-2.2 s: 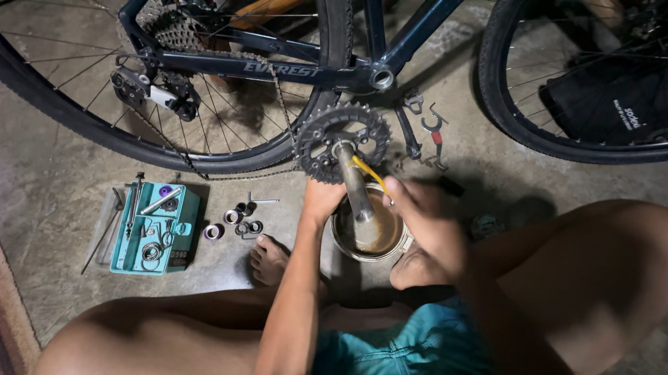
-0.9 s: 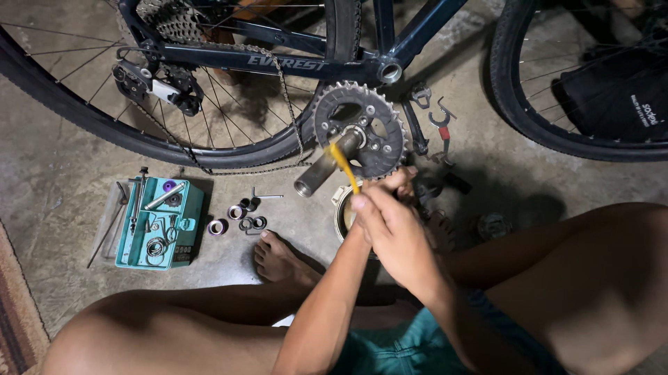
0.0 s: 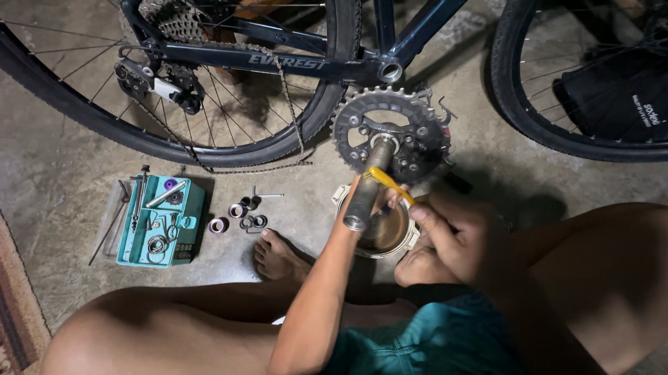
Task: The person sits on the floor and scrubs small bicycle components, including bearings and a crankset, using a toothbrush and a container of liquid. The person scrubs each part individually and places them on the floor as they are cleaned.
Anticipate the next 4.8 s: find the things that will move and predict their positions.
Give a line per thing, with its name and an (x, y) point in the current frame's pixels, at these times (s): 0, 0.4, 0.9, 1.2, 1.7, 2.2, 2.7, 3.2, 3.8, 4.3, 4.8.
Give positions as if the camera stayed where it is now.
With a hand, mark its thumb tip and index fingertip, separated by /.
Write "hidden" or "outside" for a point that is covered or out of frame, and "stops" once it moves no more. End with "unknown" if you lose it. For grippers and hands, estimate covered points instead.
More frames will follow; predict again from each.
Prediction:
black crankset with metal spindle: (385, 142) (389, 140) (402, 146) (391, 148) (390, 141) (390, 130) (370, 104) (370, 98) (375, 105) (378, 107) (382, 114)
yellow and blue toothbrush: (405, 196) (421, 166) (434, 132) (406, 147) (400, 131) (412, 102) (413, 105) (416, 120) (443, 93) (441, 96) (437, 78)
left hand: (405, 179)/(398, 151) (394, 172)/(389, 140) (356, 174)/(346, 165) (355, 179)/(343, 168) (357, 179)/(340, 171) (356, 174)/(338, 174) (364, 162)/(360, 161) (364, 156)/(360, 154) (363, 160)/(358, 156) (363, 160)/(358, 159) (357, 168)/(348, 171)
right hand: (420, 205)/(414, 195) (433, 181)/(433, 176) (451, 136)/(460, 115) (433, 134)/(427, 119) (418, 114)/(420, 97) (425, 101)/(438, 76) (429, 120)/(427, 109) (438, 127)/(439, 115) (459, 97)/(461, 81) (455, 99)/(458, 88) (470, 72)/(462, 50)

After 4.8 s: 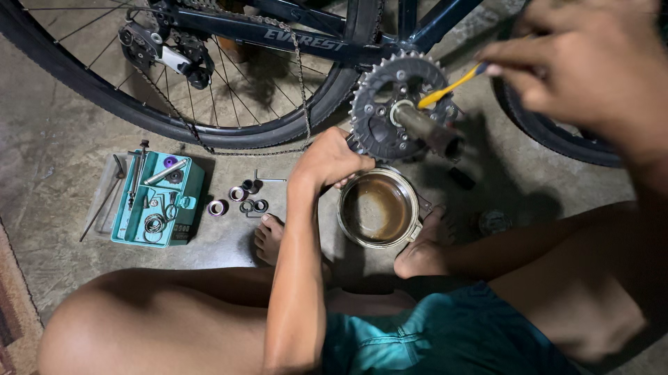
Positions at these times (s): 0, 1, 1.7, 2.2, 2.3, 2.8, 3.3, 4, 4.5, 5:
black crankset with metal spindle: (401, 111) (393, 117) (373, 103) (357, 97) (356, 97) (347, 95) (349, 95) (351, 95) (349, 92) (341, 90)
yellow and blue toothbrush: (464, 78) (483, 120) (471, 134) (463, 147) (463, 151) (449, 167) (439, 178) (429, 201) (425, 184) (405, 211)
left hand: (370, 164)/(360, 167) (367, 164)/(354, 167) (355, 147)/(342, 136) (344, 137)/(332, 128) (343, 137)/(332, 126) (342, 129)/(332, 102) (351, 130)/(340, 97) (361, 134)/(348, 105) (363, 131)/(349, 104) (343, 133)/(334, 121)
right hand: (501, 74)/(493, 51) (514, 118)/(507, 107) (488, 134)/(482, 123) (482, 155)/(471, 135) (486, 157)/(474, 138) (476, 176)/(466, 157) (461, 193)/(452, 175) (441, 212)/(438, 184) (451, 201)/(438, 185) (419, 212)/(418, 206)

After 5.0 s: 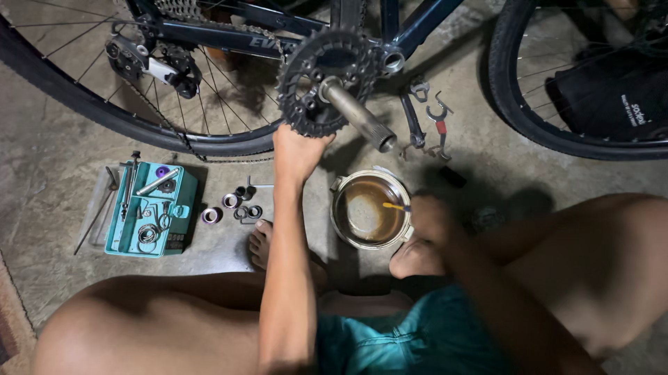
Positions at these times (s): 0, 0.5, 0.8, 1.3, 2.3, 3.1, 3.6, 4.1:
black crankset with metal spindle: (330, 89) (367, 102) (369, 103) (366, 107) (366, 120) (379, 137) (380, 139) (385, 141)
yellow and blue toothbrush: (401, 207) (376, 204) (382, 195) (378, 203) (438, 140) (418, 137) (416, 127) (423, 136)
left hand: (333, 131)/(324, 119) (361, 140)/(350, 132) (360, 144)/(351, 134) (358, 146)/(348, 137) (351, 157)/(340, 153) (347, 166)/(339, 156) (346, 167)/(337, 156) (344, 167)/(333, 160)
right hand: (414, 208)/(413, 202) (385, 210)/(380, 202) (391, 207)/(387, 198) (385, 215)/(380, 202) (456, 148)/(451, 146) (442, 136)/(433, 128) (440, 127)/(434, 120) (446, 131)/(439, 125)

